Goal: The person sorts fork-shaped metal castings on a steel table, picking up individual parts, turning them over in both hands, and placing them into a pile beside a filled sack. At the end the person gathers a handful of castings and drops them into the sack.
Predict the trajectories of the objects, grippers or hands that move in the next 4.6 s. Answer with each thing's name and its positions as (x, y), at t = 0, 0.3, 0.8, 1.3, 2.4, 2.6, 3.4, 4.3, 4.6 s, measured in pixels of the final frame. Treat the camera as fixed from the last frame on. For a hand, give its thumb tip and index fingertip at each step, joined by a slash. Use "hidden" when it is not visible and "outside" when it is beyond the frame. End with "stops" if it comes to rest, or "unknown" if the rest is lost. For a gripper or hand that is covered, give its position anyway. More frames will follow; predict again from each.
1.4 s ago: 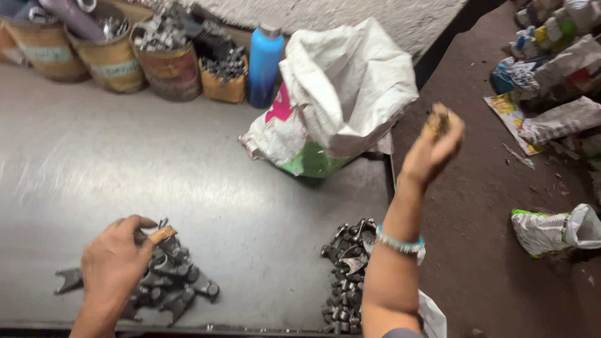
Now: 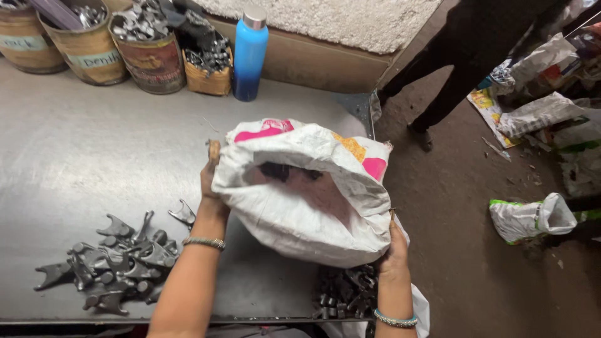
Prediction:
white woven sack: (302, 192) (309, 172) (319, 152) (322, 128) stops
large bunch of fork-shaped metal castings: (124, 266) (124, 266) (124, 266) (124, 266) (124, 266) (124, 266) (116, 245) (157, 232) (219, 193)
left hand: (216, 130)/(246, 126) (215, 138)/(230, 154) (234, 102)/(265, 109) (224, 75)/(243, 84) (230, 172)/(220, 110) (127, 287)/(122, 200) (117, 278)/(105, 213) (173, 244)/(158, 199) (227, 217)/(220, 166)
right hand: (391, 212)/(379, 205) (400, 174)/(383, 171) (370, 147)/(356, 143) (439, 126)/(433, 116) (273, 176)/(285, 152) (219, 272)/(226, 219) (158, 277)/(164, 211) (170, 242)/(168, 213) (235, 218)/(241, 190)

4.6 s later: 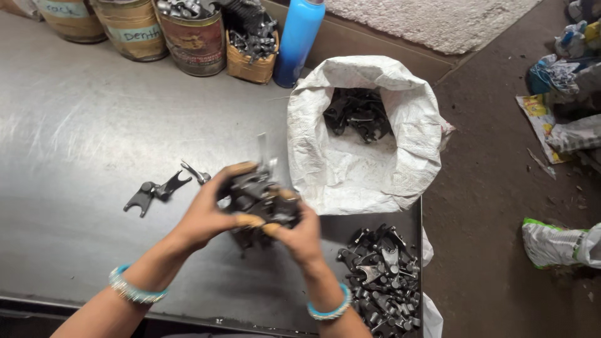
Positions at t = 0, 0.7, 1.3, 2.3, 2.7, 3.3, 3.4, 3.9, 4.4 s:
large bunch of fork-shaped metal castings: (255, 205) (338, 147) (337, 149) (337, 149) (337, 149) hidden hidden hidden hidden
small handful of fork-shaped metal castings: (169, 187) (169, 187) (179, 186) (209, 223) (225, 222) (350, 153) (350, 153) hidden hidden
left hand: (258, 224)/(255, 165) (338, 143)/(338, 101) (171, 225)/(146, 160) (213, 223)/(208, 195) (228, 214)/(225, 196) (341, 145)/(342, 121) (312, 159)/(315, 143) (291, 217)/(286, 202) (265, 227)/(258, 199)
right hand: (264, 222)/(273, 191) (344, 153)/(350, 133) (300, 156)/(298, 142) (204, 225)/(209, 191) (220, 219)/(224, 188) (372, 158)/(386, 135) (366, 183)/(374, 165) (328, 282)/(333, 274) (295, 271)/(300, 257)

